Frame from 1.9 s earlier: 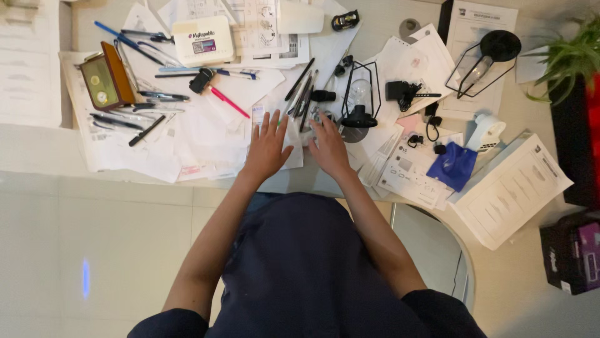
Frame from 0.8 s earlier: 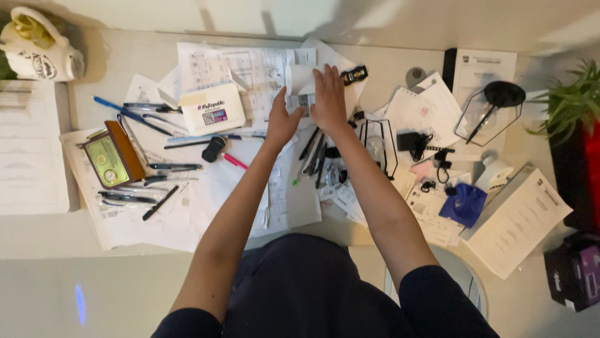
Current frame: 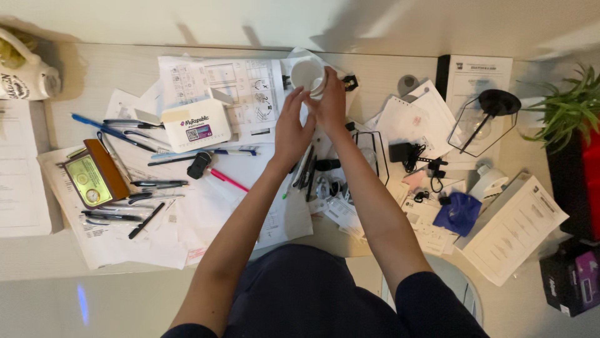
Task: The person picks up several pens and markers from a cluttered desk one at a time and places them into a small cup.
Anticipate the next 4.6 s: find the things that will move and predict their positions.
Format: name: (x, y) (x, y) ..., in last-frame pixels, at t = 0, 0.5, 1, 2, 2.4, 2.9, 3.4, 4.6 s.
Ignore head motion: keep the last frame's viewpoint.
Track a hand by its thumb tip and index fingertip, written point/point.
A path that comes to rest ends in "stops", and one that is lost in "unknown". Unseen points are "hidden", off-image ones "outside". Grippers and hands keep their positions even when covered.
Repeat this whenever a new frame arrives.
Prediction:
white cup: (308, 77) (380, 65) (393, 75) (377, 76) stops
thin black pen: (311, 180) (311, 180) (311, 180) (311, 180) (311, 180) (311, 180) (300, 172) (368, 144)
black toy car: (348, 84) (348, 84) (343, 79) (318, 66) (313, 71) stops
left hand: (311, 115)/(306, 93) (317, 116)/(315, 88) (336, 131)/(342, 104) (325, 115)/(324, 90) (294, 121)/(309, 103) (275, 170)/(277, 158) (276, 187)/(274, 172) (347, 131)/(342, 129)
right hand: (305, 96)/(327, 67) (358, 76)/(383, 63) (372, 88)/(394, 74) (367, 98)/(390, 68) (380, 122)/(394, 102) (307, 168)/(308, 153) (300, 168)/(304, 159) (386, 144)/(384, 137)

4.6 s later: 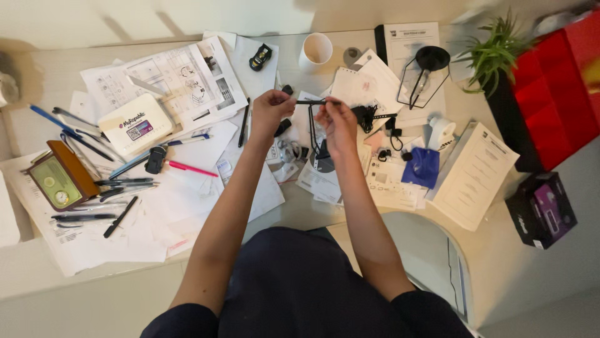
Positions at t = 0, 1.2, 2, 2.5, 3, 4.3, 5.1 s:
thin black pen: (310, 102) (326, 56) (316, 50) stops
black marker pen: (244, 123) (244, 123) (244, 117) (245, 129) (245, 127) (290, 112) (334, 69)
left hand: (294, 99)/(289, 99) (300, 78)/(295, 70) (245, 128)/(243, 123) (244, 145)/(239, 138) (239, 150)/(237, 149) (279, 118)/(276, 106) (303, 103)/(301, 95)
right hand: (330, 104)/(328, 99) (332, 52)/(334, 46) (314, 82)/(321, 71) (253, 155)/(255, 145) (259, 161)/(258, 151) (288, 117)/(287, 116) (347, 61)/(346, 59)

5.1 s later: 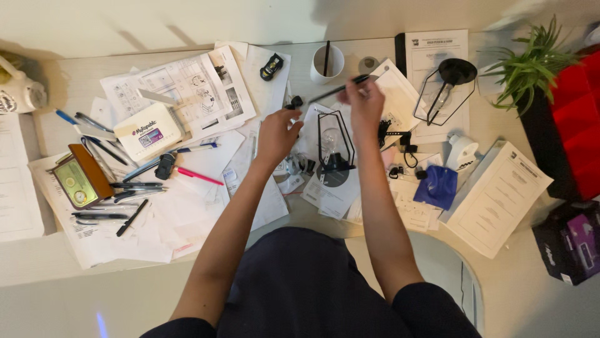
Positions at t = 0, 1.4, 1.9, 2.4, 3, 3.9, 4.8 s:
black marker pen: (337, 89) (342, 68) stops
clear pen with green cap: hidden hidden (252, 155) (253, 158) (255, 158) (308, 133) (350, 57)
left hand: (301, 123)/(300, 115) (263, 148)/(262, 140) (249, 164)/(247, 155) (244, 177)/(244, 163) (238, 164)/(239, 153) (286, 151)/(286, 145) (280, 145)/(270, 132)
right hand: (349, 82)/(349, 80) (349, 71)/(355, 53) (303, 131)/(313, 112) (275, 170)/(277, 155) (268, 173)/(266, 160) (304, 134)/(305, 129) (358, 53)/(358, 52)

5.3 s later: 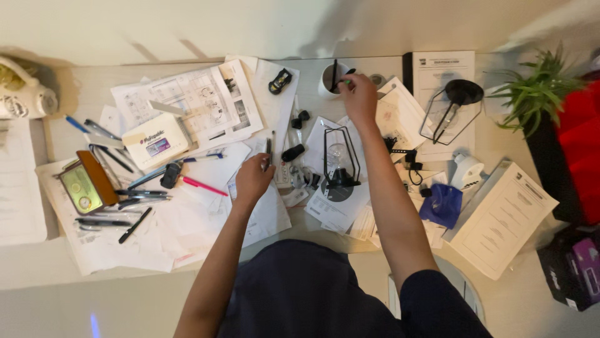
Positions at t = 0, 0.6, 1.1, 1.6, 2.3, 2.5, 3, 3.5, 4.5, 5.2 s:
white translucent pen: (263, 165) (263, 165) (266, 164) (269, 160) (309, 160) (325, 151) (366, 101) (358, 89) (345, 83) (345, 83)
left hand: (273, 167)/(268, 156) (267, 181)/(258, 172) (266, 184)/(257, 176) (267, 177)/(263, 168) (312, 163)/(310, 154) (332, 155)/(333, 149) (369, 106)/(373, 96) (343, 103)/(342, 91) (255, 152)/(252, 141) (264, 182)/(258, 166)
right hand: (340, 84)/(344, 79) (324, 133)/(324, 123) (284, 182)/(283, 171) (278, 185)/(273, 169) (312, 169)/(310, 161) (328, 157)/(328, 147) (369, 105)/(375, 96) (362, 87)/(368, 86) (317, 134)/(325, 119) (281, 186)/(283, 174)

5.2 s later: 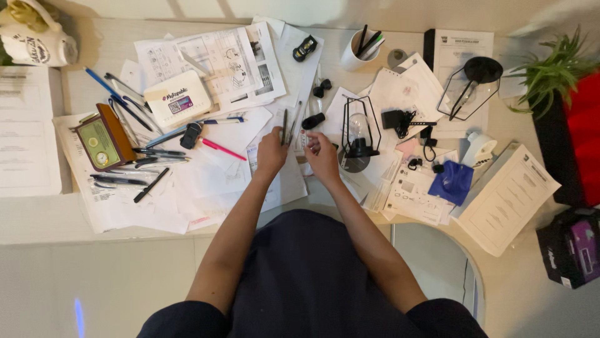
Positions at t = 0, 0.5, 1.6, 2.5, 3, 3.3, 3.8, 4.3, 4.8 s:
dark gray pen: (285, 127) (285, 113) (371, 62) (379, 40) (378, 49) stops
clear pen with black cap: (294, 123) (294, 123) (294, 123) (294, 123) (294, 123) (294, 122) (287, 125) (303, 123) (350, 101)
left hand: (286, 145)/(281, 129) (286, 134)/(284, 123) (332, 89)/(331, 86) (324, 96)/(323, 91) (292, 124)/(288, 118) (297, 135)/(289, 122) (289, 134)/(286, 123) (307, 123)/(305, 110) (322, 109)/(323, 105)
right hand: (306, 148)/(308, 135) (311, 141)/(311, 130) (376, 58)/(377, 55) (375, 39)/(383, 35) (383, 51)/(386, 39) (345, 89)/(347, 79) (323, 123)/(322, 113) (320, 124)/(316, 107) (350, 91)/(352, 87)

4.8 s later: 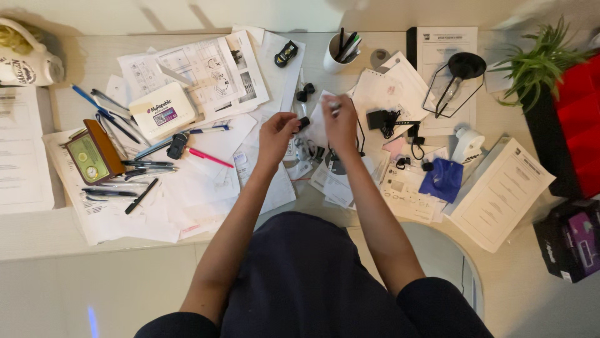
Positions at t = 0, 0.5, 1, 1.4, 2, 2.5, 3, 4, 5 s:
clear pen with black cap: (331, 107) (368, 43) (357, 46) (353, 51) stops
pink pen: (211, 159) (211, 159) (211, 159) (211, 159) (211, 159) (211, 159) (220, 158) (262, 146) (349, 84)
left hand: (295, 121)/(297, 117) (292, 116)/(294, 111) (289, 111)/(290, 107) (284, 115)/(285, 110) (273, 150)/(271, 144) (218, 171)/(219, 163) (204, 173)/(208, 159) (245, 158)/(236, 136) (305, 133)/(303, 124)
right hand: (323, 102)/(325, 98) (369, 41)/(377, 37) (356, 44)/(359, 34) (367, 46)/(371, 34) (295, 144)/(293, 136) (272, 174)/(269, 167) (246, 188)/(244, 180) (255, 163)/(257, 159) (360, 81)/(368, 70)

